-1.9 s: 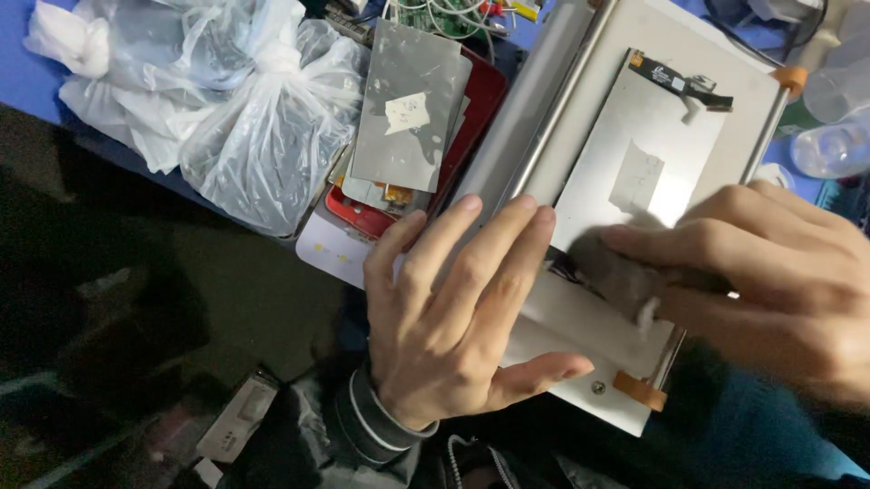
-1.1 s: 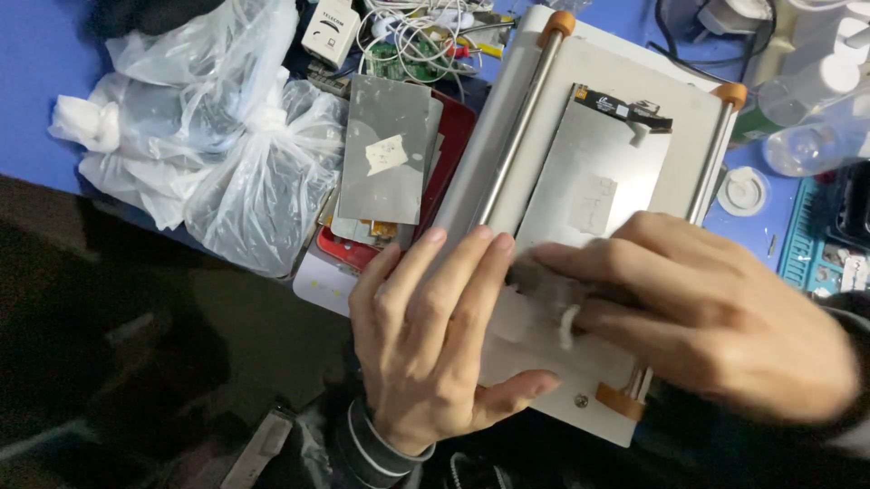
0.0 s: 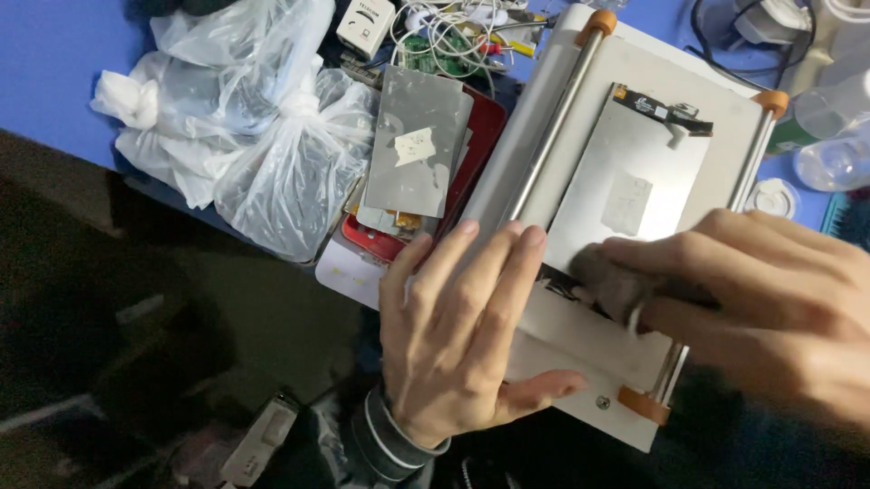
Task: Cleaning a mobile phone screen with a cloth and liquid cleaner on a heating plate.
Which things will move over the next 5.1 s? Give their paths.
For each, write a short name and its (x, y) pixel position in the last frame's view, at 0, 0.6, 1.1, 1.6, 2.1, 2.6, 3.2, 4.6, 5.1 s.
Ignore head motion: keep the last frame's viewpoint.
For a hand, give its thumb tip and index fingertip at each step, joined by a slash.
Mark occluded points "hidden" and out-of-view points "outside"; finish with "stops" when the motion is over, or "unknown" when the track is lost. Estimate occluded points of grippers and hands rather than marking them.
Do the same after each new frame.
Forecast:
gray cleaning cloth: (612, 283) (636, 273) (647, 278) (645, 312) (676, 204) (676, 197) (624, 153) (608, 120) (643, 131)
left hand: (587, 378)/(539, 240) (584, 378)/(553, 242) (587, 378)/(553, 244) (599, 381)/(564, 250) (598, 378)/(561, 249) (597, 381)/(560, 257) (598, 381)/(558, 252) (607, 388)/(571, 253) (605, 385)/(565, 250)
right hand: (652, 310)/(640, 298) (659, 292)/(639, 266) (680, 298)/(653, 281) (686, 315)/(676, 313) (708, 217)/(690, 224) (713, 216)/(690, 220) (671, 188)/(658, 169) (672, 157)/(649, 131) (703, 146)/(674, 154)

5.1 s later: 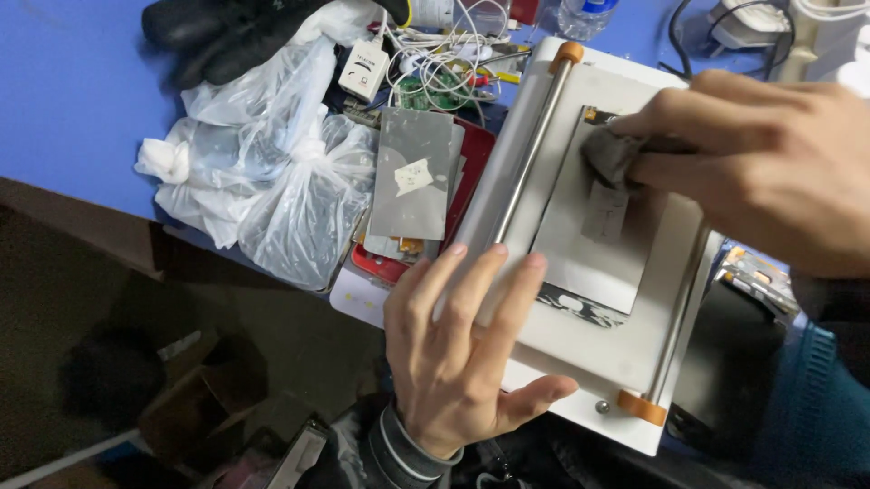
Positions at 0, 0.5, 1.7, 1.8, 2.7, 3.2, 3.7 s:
gray cleaning cloth: (612, 152) (563, 264) (574, 189) (547, 277) (608, 159) (557, 307) (659, 470)
left hand: (573, 386)/(538, 265) (576, 381)/(525, 274) (573, 384)/(503, 257) (573, 384)/(504, 256) (575, 411)/(541, 272) (582, 427)/(526, 263) outside/(609, 402)
right hand: (669, 161)/(643, 171) (613, 248)/(589, 236) (617, 205)/(620, 209) (602, 267)/(594, 263) (649, 182)/(640, 178) (600, 317)/(607, 309) outside

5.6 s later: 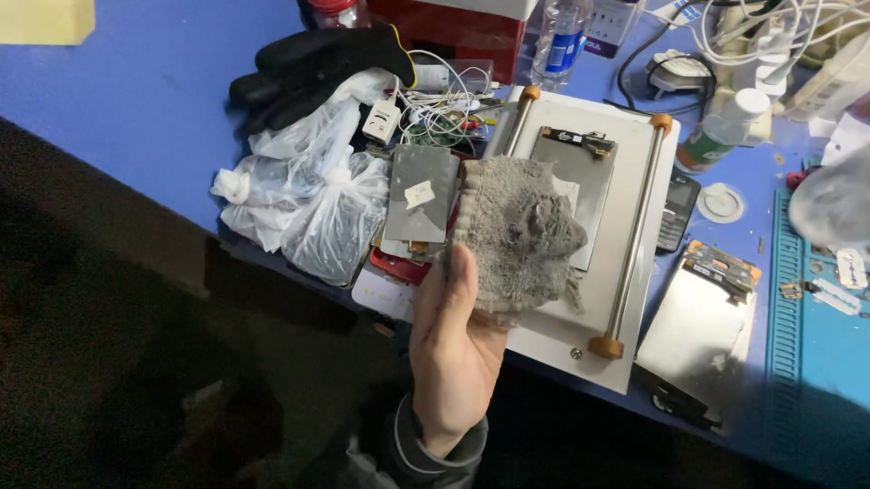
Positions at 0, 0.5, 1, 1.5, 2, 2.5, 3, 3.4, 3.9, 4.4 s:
gray cleaning cloth: (519, 236) (530, 241) (531, 272) (579, 286) (653, 349) (591, 345) (663, 364) (706, 365) (689, 357) (547, 297)
clear plastic squeeze bottle: hidden (703, 346) (769, 210) (809, 129) (763, 161) stops
left hand: (463, 263)/(498, 222) (484, 280)/(517, 248) (466, 270)/(490, 225) (518, 270)/(542, 224) (650, 335)/(595, 220) (587, 285)/(586, 256) (621, 311)/(570, 245) (655, 396)/(654, 360) (624, 395)/(642, 367) (513, 325)/(486, 249)

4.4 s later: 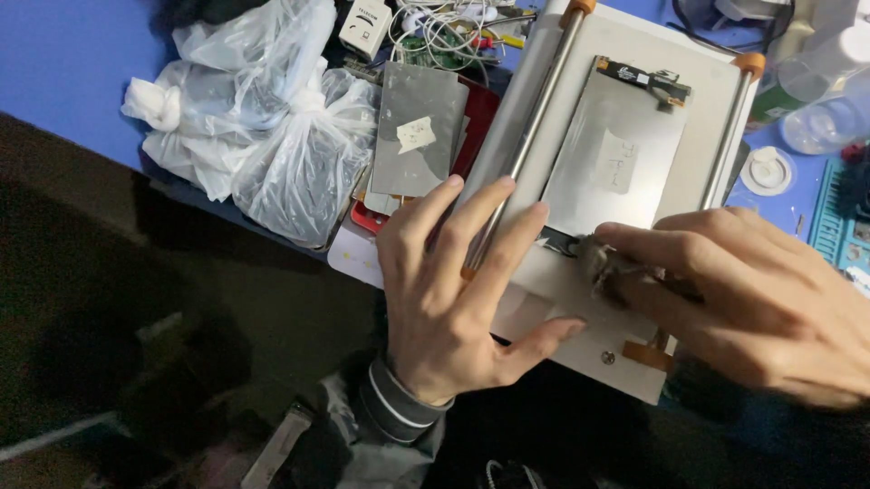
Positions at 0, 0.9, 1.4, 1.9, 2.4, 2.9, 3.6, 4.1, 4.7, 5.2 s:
gray cleaning cloth: (605, 268) (539, 253) (542, 257) (579, 281) (643, 294) (584, 268) (619, 284) (608, 276) (729, 292) (652, 296)
left hand: (584, 322)/(544, 210) (597, 349)/(497, 182) (596, 335)/(499, 182) (596, 337)/(505, 186) (594, 336)/(508, 188) (596, 339)/(514, 190) (590, 334)/(511, 189) (594, 333)/(512, 188) (593, 345)/(516, 188) (596, 341)/(517, 191)
right hand: (648, 319)/(619, 273) (594, 303)/(554, 252) (588, 293)/(550, 252) (625, 310)/(590, 284) (667, 323)/(639, 299) (633, 293)/(593, 259) (663, 315)/(636, 299) (647, 301)/(630, 284) (734, 300)/(730, 281) (694, 321)/(678, 315)

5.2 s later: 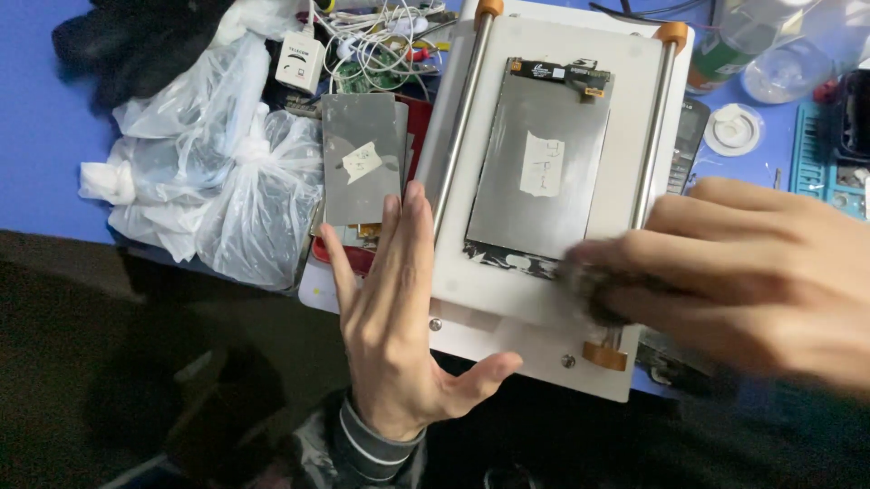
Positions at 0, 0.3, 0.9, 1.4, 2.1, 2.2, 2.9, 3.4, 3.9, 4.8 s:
gray cleaning cloth: (593, 285) (668, 219) (581, 229) (578, 256) (585, 246) (578, 250) (584, 222) (628, 98) (577, 200) (552, 109)
left hand: (515, 352)/(424, 207) (554, 341)/(498, 231) (570, 331)/(536, 241) (573, 330)/(536, 238) (597, 340)/(547, 241) (603, 343)/(549, 242) (613, 350)/(555, 242) (600, 365)/(547, 249) (599, 360)/(546, 243) (551, 344)/(521, 255)
right hand: (636, 306)/(620, 302) (699, 252)/(657, 230) (604, 230)/(595, 227) (603, 249)/(596, 252) (603, 230)/(603, 236) (608, 237)/(598, 235) (620, 195)/(606, 200) (628, 96)/(633, 105) (609, 177)/(613, 191) (569, 103)/(561, 115)

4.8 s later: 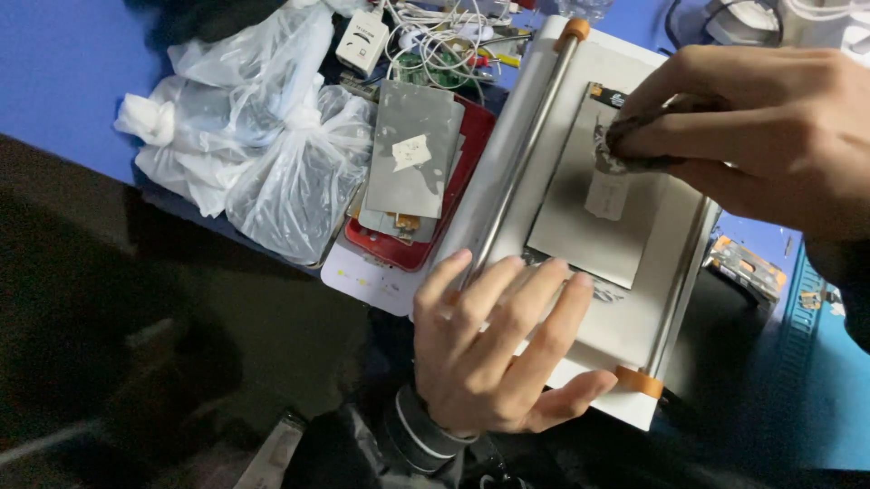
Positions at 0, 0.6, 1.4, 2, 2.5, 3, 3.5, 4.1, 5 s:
gray cleaning cloth: (625, 147) (543, 134) (548, 120) (542, 149) (534, 159) (539, 158) (561, 106) (540, 159) (505, 238)
left hand: (619, 376)/(587, 281) (611, 391)/(581, 267) (603, 394)/(573, 263) (610, 402)/(580, 267) (620, 401)/(586, 271) (627, 400)/(594, 271) stops
right hand: (644, 144)/(635, 154) (583, 149)/(563, 144) (590, 138)/(567, 137) (590, 143)/(563, 140) (586, 173)/(559, 167) (587, 169)/(563, 161) (596, 129)/(574, 123) (574, 173)/(563, 165) (542, 246)/(531, 243)

